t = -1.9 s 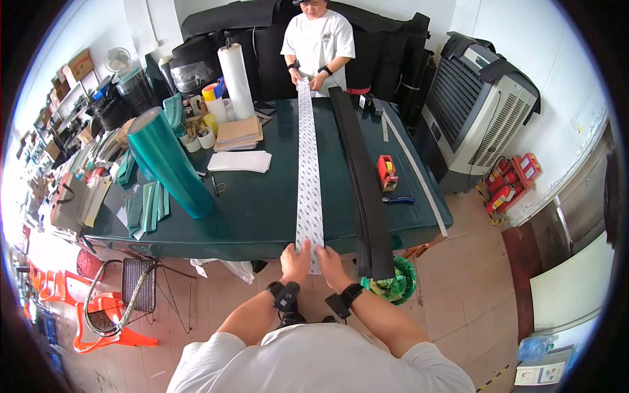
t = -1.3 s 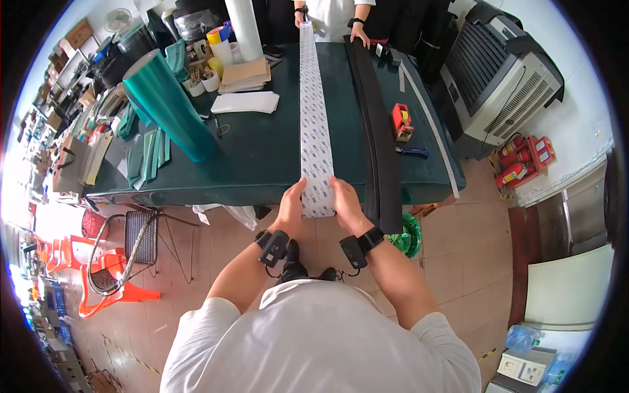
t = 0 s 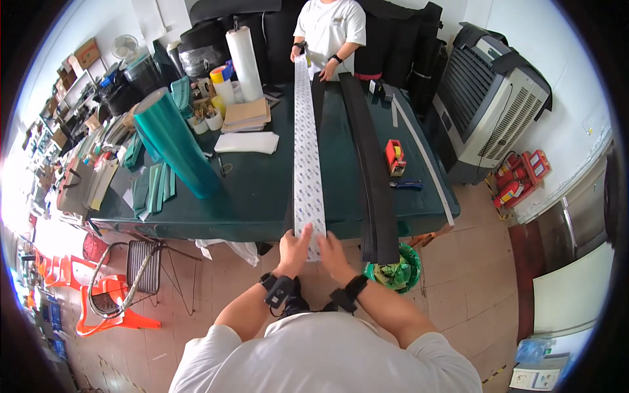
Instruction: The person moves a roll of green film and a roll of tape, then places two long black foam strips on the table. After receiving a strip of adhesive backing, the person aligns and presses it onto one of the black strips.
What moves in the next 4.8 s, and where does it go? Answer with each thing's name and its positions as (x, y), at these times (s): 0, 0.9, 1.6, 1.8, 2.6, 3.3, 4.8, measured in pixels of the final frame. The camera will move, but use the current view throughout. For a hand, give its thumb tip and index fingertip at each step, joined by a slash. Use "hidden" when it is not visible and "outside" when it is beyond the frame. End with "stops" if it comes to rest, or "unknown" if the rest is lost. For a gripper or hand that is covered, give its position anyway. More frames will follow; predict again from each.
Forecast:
roll of black foam tape with white backing: (312, 247) (318, 245) (312, 245) (321, 247) (323, 244) (325, 245) (321, 249)
left hand: (306, 226)/(302, 233) (314, 227)/(305, 234) (304, 222)/(305, 232) (321, 242)/(305, 237) (325, 228)/(311, 238) (321, 226)/(315, 239) (318, 222)/(317, 239)
right hand: (315, 236)/(313, 235) (325, 217)/(316, 222) (315, 237)/(316, 233) (325, 219)/(315, 224) (325, 216)/(320, 229) (327, 226)/(330, 235) (323, 238)/(328, 241)

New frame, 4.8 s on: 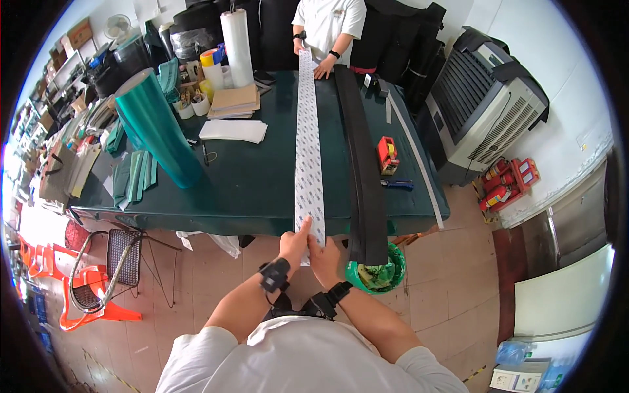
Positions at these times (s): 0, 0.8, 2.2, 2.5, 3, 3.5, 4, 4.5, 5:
white printed adhesive backing strip: (309, 157) (311, 158) (319, 163) (316, 173) (314, 185) stops
roll of black foam tape with white backing: (309, 248) (311, 248) (319, 261) (312, 270) stops
left hand: (307, 219)/(305, 236) (309, 223)/(306, 238) (298, 201)/(301, 191) (301, 206)/(306, 191) (299, 205)/(303, 187) stops
right hand: (312, 236)/(316, 238) (314, 235)/(317, 240) (331, 240)/(327, 252) (323, 250)/(323, 265) (320, 255)/(322, 269) stops

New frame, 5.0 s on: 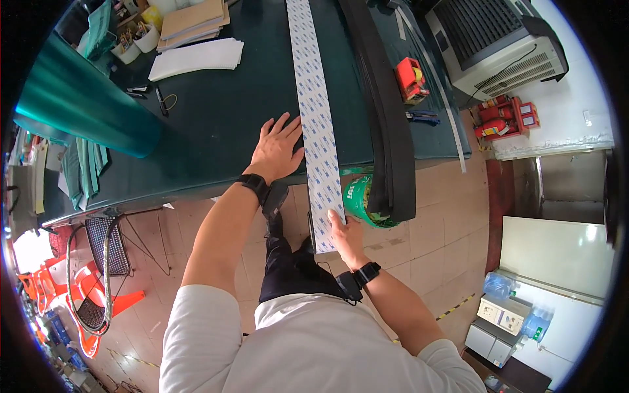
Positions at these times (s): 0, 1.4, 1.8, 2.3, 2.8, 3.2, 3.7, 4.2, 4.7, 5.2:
white printed adhesive backing strip: (314, 113) (301, 66) (307, 108) (305, 78) (310, 83) (309, 72) (318, 70) (320, 66) (313, 59) (307, 64)
roll of black foam tape with white backing: (323, 232) (317, 243) (316, 244) (318, 236) (310, 217) (307, 216) (307, 197) (308, 193) (315, 194) (308, 205)
right hand: (330, 212)/(334, 225) (320, 222)/(329, 229) (323, 227)/(324, 230) (325, 216)/(326, 221) (317, 200)/(317, 205) (315, 210)/(316, 201) (319, 151)/(304, 164) (322, 170)/(326, 175) (326, 154)/(313, 165) (313, 184)/(319, 184)

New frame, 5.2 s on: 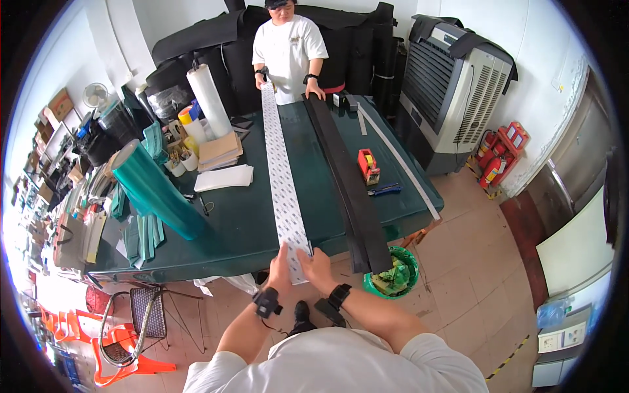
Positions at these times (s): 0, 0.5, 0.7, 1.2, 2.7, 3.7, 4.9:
white printed adhesive backing strip: (281, 177) (285, 182) (282, 184) (281, 182) (288, 183) (289, 185) (293, 192)
roll of black foam tape with white backing: (298, 267) (305, 272) (304, 273) (298, 274) (302, 274) (301, 276) (312, 283)
left hand: (284, 244)/(294, 248) (302, 262)/(292, 263) (296, 261)/(295, 261) (286, 251)/(293, 254) (290, 248)/(300, 255) (292, 253)/(299, 257) (306, 269)/(301, 272)
right hand: (298, 252)/(308, 255) (305, 245)/(301, 256) (303, 251)/(304, 257) (300, 263)/(301, 256) (302, 267)/(312, 265) (302, 265)/(311, 264) (311, 256)/(309, 268)

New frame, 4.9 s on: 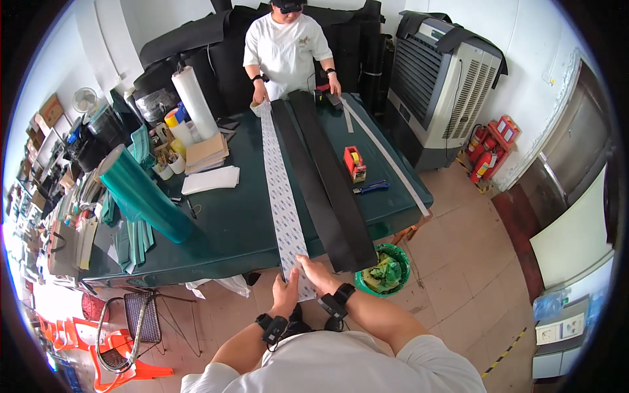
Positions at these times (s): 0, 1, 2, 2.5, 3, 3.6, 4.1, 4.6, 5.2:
white printed adhesive backing strip: (279, 192) (278, 200) (282, 176) (282, 171) stops
roll of black foam tape with white backing: (301, 283) (284, 275) (227, 229) (228, 229) (226, 227) (224, 227) stops
left hand: (294, 269)/(290, 272) (279, 257)/(271, 263) (245, 238)/(235, 235) (247, 238)/(237, 236) (244, 237)/(235, 235) (241, 237)/(232, 235) stops
right hand: (299, 257)/(297, 268) (293, 271)/(297, 275) (366, 332)/(368, 340) (349, 315)/(354, 323) (358, 316)/(361, 324) (359, 310)/(360, 319) (357, 311)/(360, 320) (360, 312)/(361, 320) (365, 314)/(367, 321)

